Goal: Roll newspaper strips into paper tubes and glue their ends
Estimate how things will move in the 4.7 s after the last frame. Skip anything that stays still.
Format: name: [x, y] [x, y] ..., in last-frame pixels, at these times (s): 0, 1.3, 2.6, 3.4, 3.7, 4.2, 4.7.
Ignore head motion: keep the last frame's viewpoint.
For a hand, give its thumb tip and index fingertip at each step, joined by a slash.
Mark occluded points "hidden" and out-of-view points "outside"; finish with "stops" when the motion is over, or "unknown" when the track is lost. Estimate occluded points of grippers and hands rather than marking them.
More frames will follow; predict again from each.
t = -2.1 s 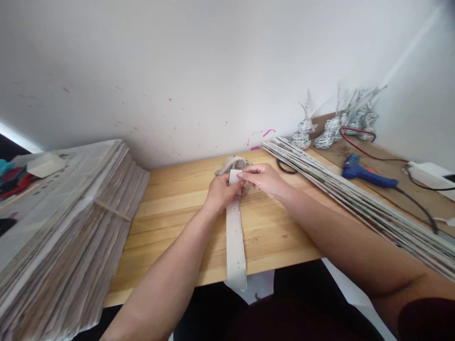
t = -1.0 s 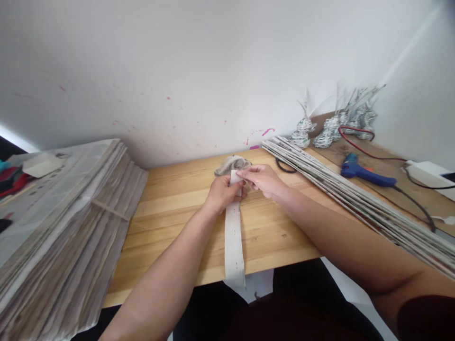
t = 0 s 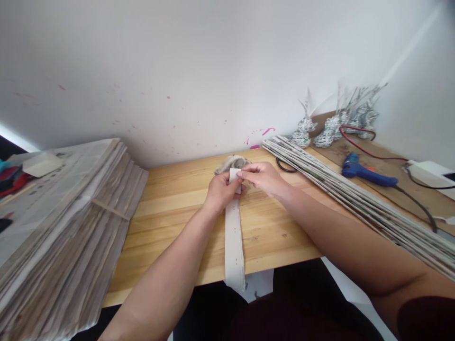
newspaper strip: [233, 227] [234, 228] [237, 228] [244, 226] [244, 225] [246, 226] [249, 225]
left hand: [245, 177]/[245, 180] [242, 178]/[246, 182] [249, 180]/[249, 185] [255, 183]/[253, 182] [253, 182]/[251, 183] [252, 181]/[253, 183] [260, 198]/[261, 190]

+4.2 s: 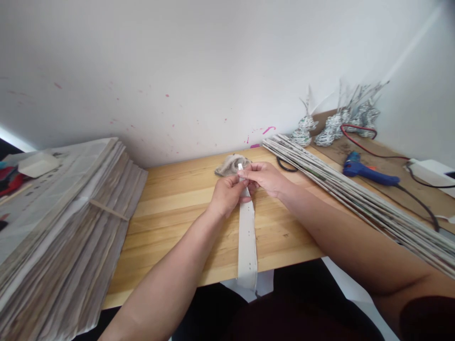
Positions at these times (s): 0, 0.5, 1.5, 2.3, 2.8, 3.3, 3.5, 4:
newspaper strip: [247, 225] [250, 225] [252, 225] stops
left hand: [253, 180]/[253, 182] [261, 197]/[261, 189] [258, 187]/[260, 186] [266, 197]/[264, 194] [262, 196]/[265, 194] [265, 196]/[266, 193] stops

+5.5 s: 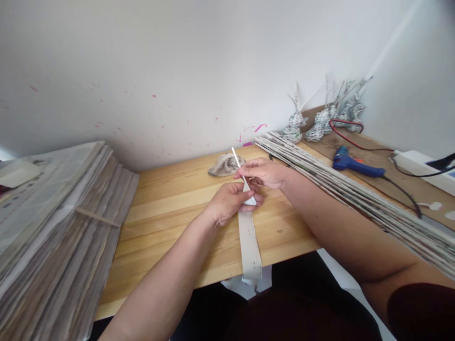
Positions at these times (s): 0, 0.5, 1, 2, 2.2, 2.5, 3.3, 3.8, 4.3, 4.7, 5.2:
newspaper strip: [247, 221] [246, 220] [244, 219] [246, 218] [245, 219] [243, 216] [244, 215] [246, 215] [243, 214] stops
left hand: [259, 192]/[261, 191] [260, 194]/[261, 192] [258, 189]/[259, 190] [258, 191]/[262, 188] [258, 190]/[260, 187] [252, 186]/[256, 184] [258, 193]/[260, 191] [260, 194]/[263, 193] [258, 192]/[262, 192] stops
right hand: [236, 171]/[236, 178] [235, 170]/[244, 173] [233, 172]/[244, 175] [237, 166]/[242, 168] [239, 167]/[243, 170] [243, 161]/[239, 162] [238, 171]/[237, 178] [239, 165]/[242, 175] [240, 169]/[238, 177] [238, 168]/[238, 177] [239, 174]/[240, 180]

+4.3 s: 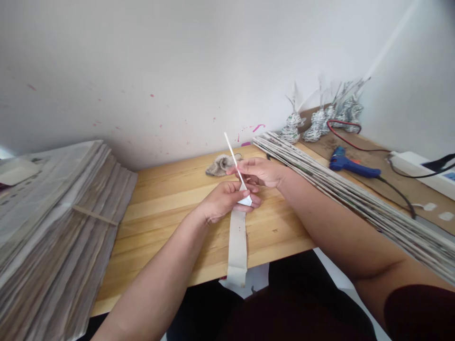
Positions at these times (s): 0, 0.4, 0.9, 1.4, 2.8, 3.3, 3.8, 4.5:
newspaper strip: [238, 213] [237, 213] [237, 212] [243, 204] stops
right hand: [236, 169]/[234, 176] [235, 167]/[235, 176] [236, 174]/[236, 180] [235, 170]/[244, 174] [237, 170]/[242, 173] [237, 166]/[238, 175] stops

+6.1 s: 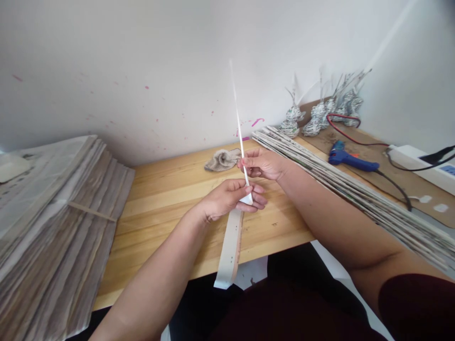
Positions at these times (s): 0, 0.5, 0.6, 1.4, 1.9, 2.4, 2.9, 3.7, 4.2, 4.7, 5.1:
newspaper strip: [247, 199] [247, 200] [246, 199] [247, 200] [244, 199] [244, 196] [243, 195] [243, 194] [243, 195] [221, 185] [228, 179]
left hand: [258, 186]/[264, 192] [257, 186]/[262, 193] [256, 185]/[262, 191] [256, 187]/[262, 191] [254, 185]/[258, 190] [254, 186]/[258, 189] [253, 183]/[256, 188] [253, 184]/[256, 187] [253, 184]/[258, 187] [224, 158]/[227, 159] [222, 159]/[225, 162]
right hand: [240, 161]/[241, 167] [238, 154]/[241, 164] [240, 152]/[235, 163] [235, 158]/[239, 161] [240, 158]/[240, 151] [237, 168]/[230, 177] [238, 163]/[235, 169] [240, 159]/[240, 165] [239, 165]/[237, 171] [223, 176]/[228, 170] [230, 184]/[236, 182]

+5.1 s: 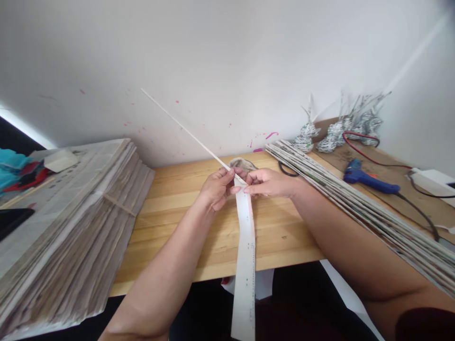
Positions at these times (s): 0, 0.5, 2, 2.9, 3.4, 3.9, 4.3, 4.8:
newspaper strip: [242, 188] [252, 200] [257, 203] [257, 203] [256, 202] [256, 206] stops
left hand: [237, 168]/[239, 171] [259, 188]/[262, 193] [267, 198]/[268, 198] [268, 200]/[269, 199] [267, 199]/[267, 199] [269, 202]/[269, 203] stops
right hand: [243, 193]/[248, 191] [249, 173]/[240, 180] [255, 171]/[250, 177] [254, 176]/[252, 181] [250, 167]/[254, 177] [248, 171]/[250, 169] [248, 164]/[251, 163] [259, 169]/[254, 172]

